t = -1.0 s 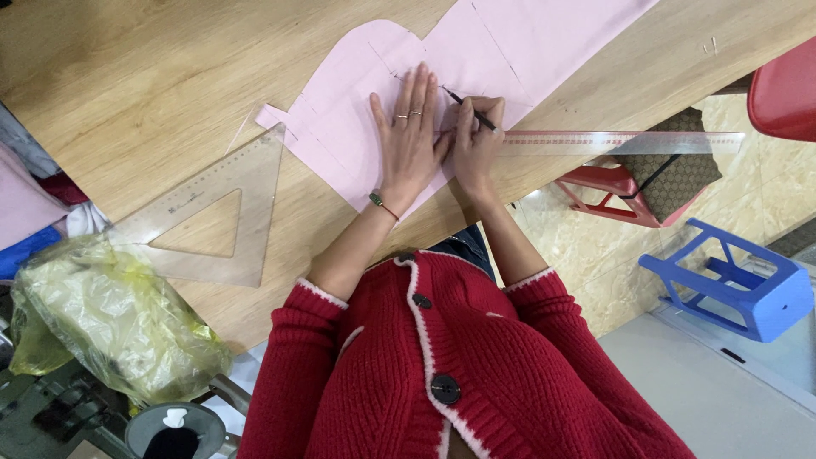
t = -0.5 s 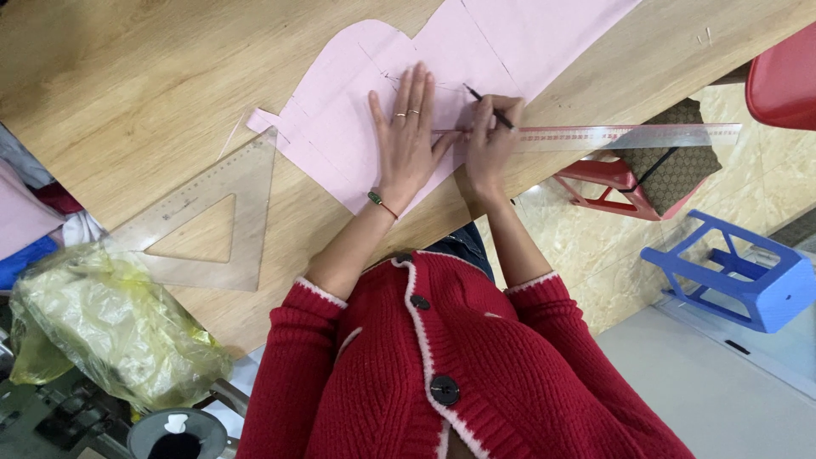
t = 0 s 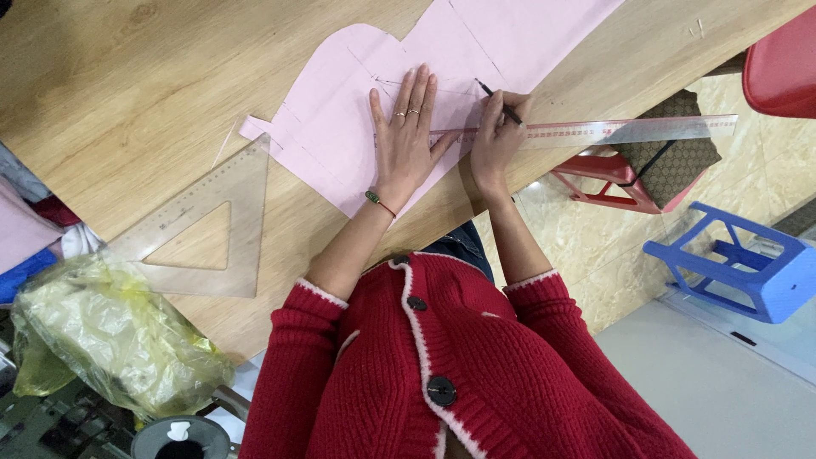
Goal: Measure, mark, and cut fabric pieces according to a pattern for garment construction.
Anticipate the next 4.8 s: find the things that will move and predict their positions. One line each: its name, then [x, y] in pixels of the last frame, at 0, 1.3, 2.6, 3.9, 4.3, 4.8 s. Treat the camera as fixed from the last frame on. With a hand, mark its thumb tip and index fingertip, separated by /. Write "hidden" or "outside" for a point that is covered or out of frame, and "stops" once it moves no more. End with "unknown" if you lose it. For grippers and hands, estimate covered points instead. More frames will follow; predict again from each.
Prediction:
black pen: [500, 102] [513, 102] [564, 129] [444, 86] [455, 105] [427, 83]
left hand: [458, 128]/[433, 72] [490, 135]/[480, 73] [510, 147]/[498, 81] [475, 194]/[455, 143] [459, 227]/[445, 174] [462, 223]/[449, 171]
right hand: [497, 93]/[492, 100] [513, 93]/[509, 100] [566, 120]/[561, 130] [428, 86]/[446, 85] [442, 108]/[451, 102] [413, 86]/[429, 86]

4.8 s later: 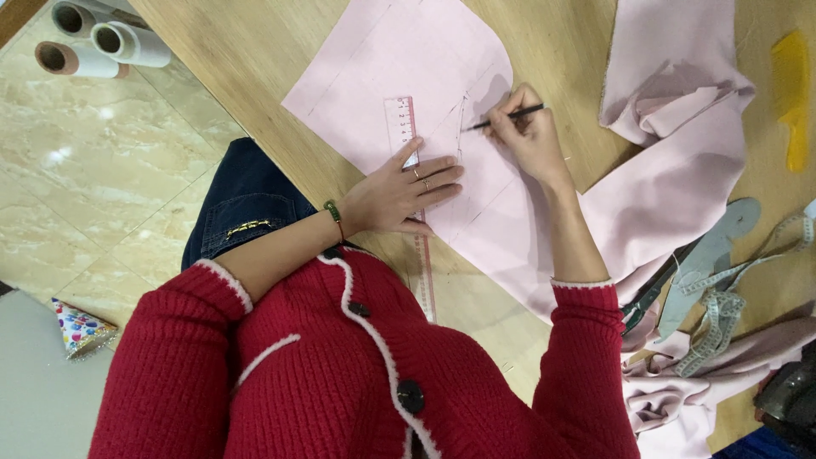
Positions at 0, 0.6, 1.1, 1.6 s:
black pen: [504, 117] [506, 108] [516, 91] [554, 113]
right hand: [489, 111]/[503, 120] [493, 99]/[506, 109] [503, 83]/[514, 93] [549, 98]/[546, 103]

